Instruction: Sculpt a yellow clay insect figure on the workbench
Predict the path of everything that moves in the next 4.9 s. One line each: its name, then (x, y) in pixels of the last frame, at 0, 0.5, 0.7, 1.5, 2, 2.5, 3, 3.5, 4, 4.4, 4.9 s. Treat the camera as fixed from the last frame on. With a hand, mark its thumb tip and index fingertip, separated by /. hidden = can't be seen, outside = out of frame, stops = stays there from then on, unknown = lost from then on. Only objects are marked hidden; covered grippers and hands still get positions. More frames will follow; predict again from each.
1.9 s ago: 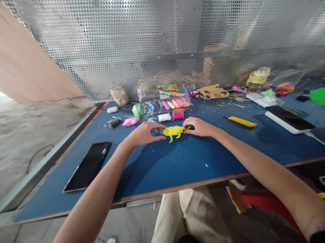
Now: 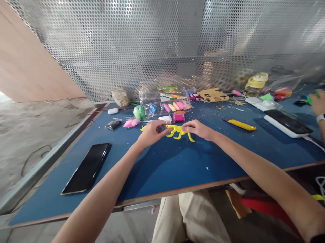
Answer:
left hand: (171, 130)/(170, 126) (170, 133)/(171, 126) (169, 131)/(169, 127) (174, 129)/(171, 122) (173, 126)/(173, 126) (178, 131)/(174, 121) (178, 131)/(176, 127) (178, 131)/(177, 127) (175, 127)/(174, 125) (176, 127)/(174, 130) (169, 124)/(169, 122)
right hand: (181, 129)/(180, 133) (180, 132)/(178, 128) (180, 133)/(178, 122) (178, 135)/(180, 118) (180, 130)/(181, 117) (178, 130)/(176, 125) (178, 130)/(177, 128) (178, 129)/(178, 129) (177, 128)/(176, 127) (177, 128)/(176, 128) (180, 133)/(176, 121)

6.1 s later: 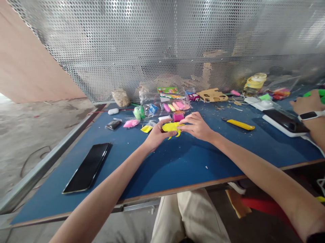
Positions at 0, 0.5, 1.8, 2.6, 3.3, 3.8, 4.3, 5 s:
right hand: (182, 130)/(176, 129) (180, 131)/(180, 118) (180, 132)/(175, 131) (178, 132)/(173, 130) (178, 132)/(173, 130) (177, 133)/(176, 126) (178, 131)/(178, 117) (178, 127)/(179, 129)

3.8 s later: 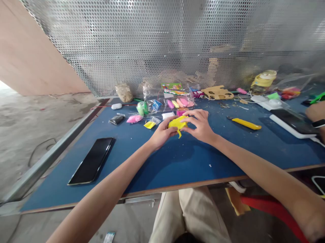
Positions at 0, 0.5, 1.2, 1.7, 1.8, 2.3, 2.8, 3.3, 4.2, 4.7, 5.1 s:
left hand: (179, 129)/(179, 118) (181, 131)/(179, 117) (182, 133)/(181, 119) (179, 126)/(180, 123) (179, 126)/(180, 123) (179, 125)/(178, 123) (178, 123)/(176, 122) (170, 115)/(172, 113) (180, 127)/(174, 118) stops
right hand: (181, 130)/(180, 123) (182, 128)/(182, 114) (182, 124)/(183, 126) (182, 124)/(182, 121) (182, 124)/(182, 124) (183, 121)/(183, 120) (181, 125)/(183, 126) (185, 120)/(184, 123) (185, 128)/(178, 123) (186, 127)/(179, 125) (186, 126)/(179, 122)

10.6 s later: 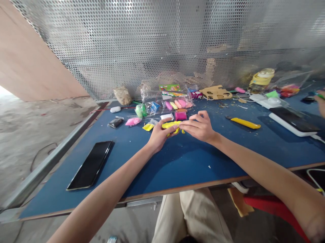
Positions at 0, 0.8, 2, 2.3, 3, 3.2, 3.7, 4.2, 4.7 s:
left hand: (178, 126)/(172, 120) (179, 129)/(174, 121) (177, 129)/(174, 120) (178, 128)/(174, 121) (175, 126)/(173, 120) (174, 125)/(173, 121) (172, 122)/(173, 120) (167, 117)/(174, 118) (167, 118)/(175, 117)
right hand: (184, 128)/(176, 128) (185, 127)/(177, 124) (183, 129)/(176, 127) (183, 129)/(176, 126) (183, 129)/(176, 123) (184, 128)/(176, 126) (183, 128)/(173, 125) (182, 131)/(177, 115) (181, 135)/(178, 123)

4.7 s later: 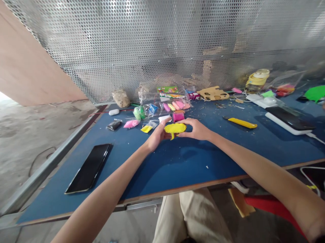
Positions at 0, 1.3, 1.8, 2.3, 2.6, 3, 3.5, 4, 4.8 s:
yellow clay insect figure: (175, 128) (179, 126) (177, 127) (177, 128) (180, 125) (187, 116) (207, 107) (191, 116) (183, 131)
left hand: (164, 120)/(173, 119) (172, 131)/(170, 119) (168, 128)/(168, 123) (169, 129)/(169, 124) (167, 128)/(170, 121) (163, 126)/(167, 121) (162, 125)/(166, 122) (160, 125)/(165, 123) (146, 127)/(144, 125)
right hand: (179, 137)/(176, 124) (184, 127)/(176, 121) (181, 131)/(174, 122) (181, 137)/(174, 124) (181, 133)/(179, 121) (191, 118)/(186, 116) (212, 107)/(192, 113) (194, 123)/(190, 113) (185, 137)/(183, 129)

